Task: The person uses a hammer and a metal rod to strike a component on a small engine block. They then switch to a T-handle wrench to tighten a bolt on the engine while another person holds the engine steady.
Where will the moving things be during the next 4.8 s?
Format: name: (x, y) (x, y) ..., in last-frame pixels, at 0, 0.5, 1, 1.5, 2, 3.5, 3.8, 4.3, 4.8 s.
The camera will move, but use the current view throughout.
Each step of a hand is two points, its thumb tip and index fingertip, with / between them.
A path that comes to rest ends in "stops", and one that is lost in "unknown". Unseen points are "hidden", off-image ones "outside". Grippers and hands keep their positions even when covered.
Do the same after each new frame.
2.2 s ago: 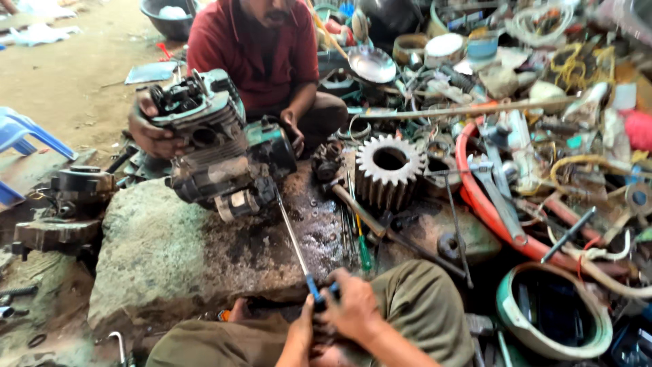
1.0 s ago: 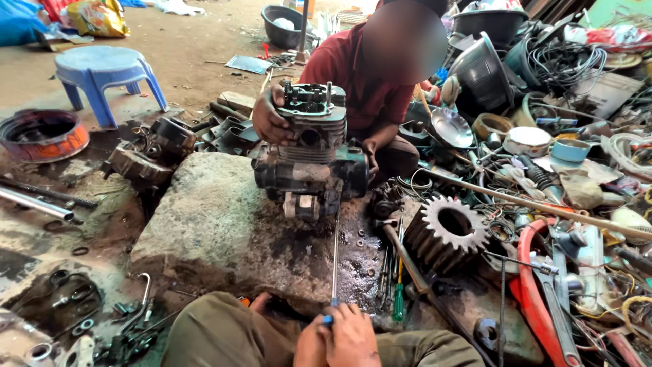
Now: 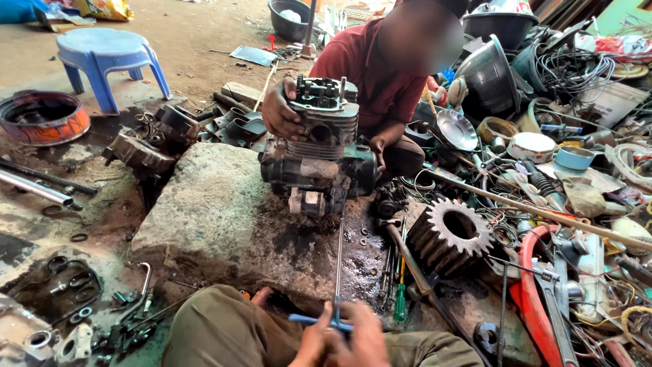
T-handle socket wrench with blue grip: (338, 275) (337, 273) (336, 264) (333, 263) (328, 264) (330, 268) (335, 268) (341, 283) (337, 269)
left hand: (320, 304)/(344, 320) (322, 297)/(354, 320) (323, 311)/(328, 309) (319, 300)/(335, 326) (312, 308)/(328, 314) (319, 315)/(312, 327) (331, 328)/(326, 321) (327, 321)/(343, 332) (326, 318)/(329, 346)
right hand: (334, 325)/(348, 304) (368, 309)/(370, 310) (329, 315)/(339, 294) (346, 312)/(350, 309) (352, 311)/(361, 299) (347, 326)/(343, 314) (344, 329)/(342, 312) (347, 305)/(337, 304) (340, 295)/(336, 298)

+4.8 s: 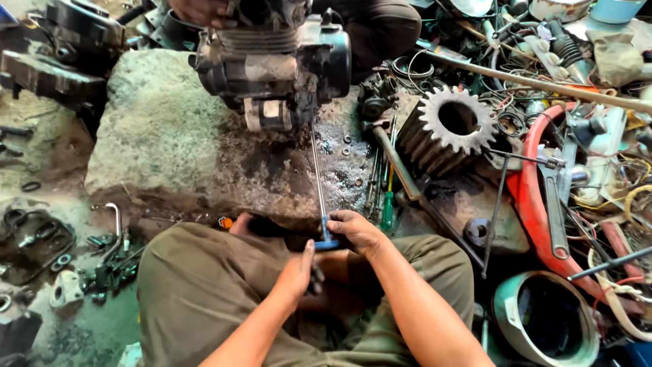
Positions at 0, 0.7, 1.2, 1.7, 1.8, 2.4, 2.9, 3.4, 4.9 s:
T-handle socket wrench with blue grip: (321, 194) (311, 194) (308, 192) (306, 190) (305, 190) (297, 186) (301, 187) (296, 186) (287, 188)
left hand: (312, 245)/(318, 271) (302, 234)/(305, 238) (306, 244)/(309, 244) (310, 253)/(302, 248) (307, 247)/(302, 253) (284, 240)/(301, 257) (319, 265)/(310, 250) (305, 256)/(292, 245) (270, 241)/(293, 250)
right hand: (325, 223)/(321, 225) (312, 227)/(312, 228) (308, 226)/(310, 228) (304, 225)/(303, 227) (302, 227)/(302, 227) (305, 220)/(295, 223) (293, 221)/(296, 223) (295, 217)/(287, 222) (291, 218)/(279, 210)

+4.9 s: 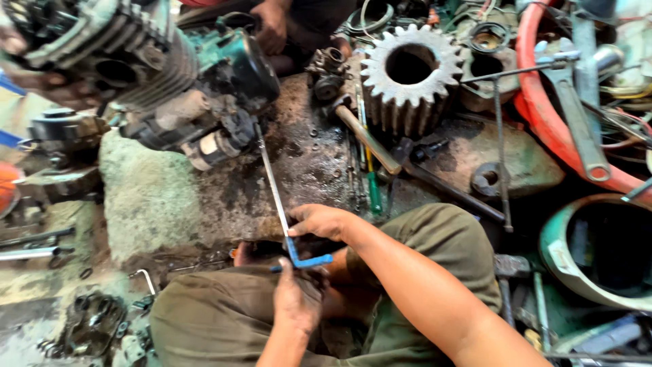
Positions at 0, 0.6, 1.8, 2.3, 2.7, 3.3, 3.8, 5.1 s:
T-handle socket wrench with blue grip: (279, 206) (284, 207) (283, 209) (291, 198) (282, 217) (239, 230) (247, 227) (247, 229)
left hand: (281, 262)/(308, 263) (304, 273)/(274, 275) (304, 269)/(306, 271) (315, 283)/(300, 269) (303, 283)/(295, 264) (219, 282)/(223, 275) (237, 278)/(234, 268) (237, 275)/(241, 265)
right hand: (289, 235)/(279, 230) (288, 233)/(283, 228) (288, 233)/(288, 237) (291, 223)/(288, 225) (294, 241)/(293, 247) (302, 121)/(293, 124) (306, 115)/(298, 113) (330, 215)/(332, 204)

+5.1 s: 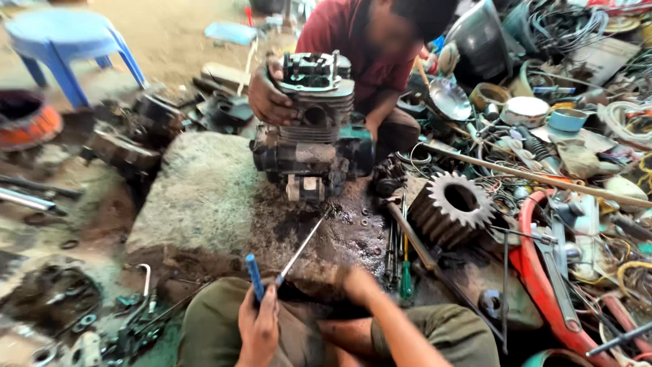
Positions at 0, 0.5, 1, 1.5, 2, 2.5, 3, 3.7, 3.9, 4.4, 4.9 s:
T-handle socket wrench with blue grip: (295, 255) outside (306, 316) (436, 164) (370, 257) (341, 262) (337, 255) (336, 250) (336, 251) (338, 258) (340, 263)
left hand: (271, 291)/(275, 284) outside (389, 175)/(371, 166) (407, 195)/(407, 177) (362, 319)/(363, 298) (345, 241)/(328, 245) (342, 236)/(335, 247) (342, 233)/(335, 244) (340, 232)/(333, 243) (345, 240)/(336, 248) (347, 255)/(338, 270)
right hand: (339, 273)/(339, 266) (352, 323)/(362, 311) (346, 366)/(358, 354) outside (374, 256)/(353, 258) (337, 266)/(331, 272) (334, 267)/(330, 270) (340, 267)/(331, 271) (343, 284)/(330, 286) (333, 297)/(339, 292) (371, 302)/(388, 294)

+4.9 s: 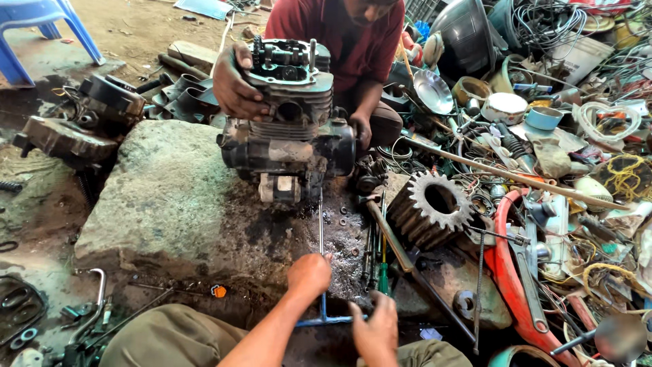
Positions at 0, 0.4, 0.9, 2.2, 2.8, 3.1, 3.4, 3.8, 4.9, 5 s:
T-handle socket wrench with blue grip: (322, 263) (326, 258) (320, 262) (322, 262) (321, 262) (321, 263) (319, 257) (318, 258) (319, 281) (320, 282)
left hand: (331, 255)/(320, 270) (338, 273)/(323, 282) (333, 274)/(318, 280) (330, 254)/(317, 267) (329, 249)/(318, 261) (327, 246)/(318, 255) (324, 243)/(315, 257) (321, 241)/(315, 254) (303, 237)/(294, 256) (287, 218)/(280, 237)
right hand: (354, 304)/(372, 295) (354, 311)/(362, 312) (292, 341)/(292, 319) (303, 353)/(307, 307) (333, 334)/(341, 302) (307, 338)/(307, 330) (303, 362)/(300, 322) (315, 354)/(313, 321) (319, 309)/(325, 307) (320, 309)/(326, 310)

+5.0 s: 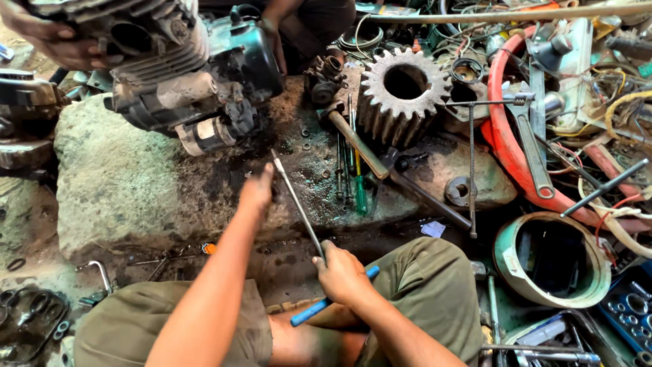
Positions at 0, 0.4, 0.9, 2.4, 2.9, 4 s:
T-handle socket wrench with blue grip: (310, 229) (304, 243) (298, 230) (266, 209) stops
left hand: (268, 166)/(271, 187) (291, 148)/(271, 154) (240, 148)/(230, 139) (236, 156)/(242, 150) (242, 156)/(239, 149) (248, 156)/(247, 149)
right hand: (314, 258)/(323, 256) (310, 267)/(320, 268) (300, 258)/(308, 256) (270, 233)/(270, 227) (263, 242)/(260, 239) (269, 238)/(268, 236)

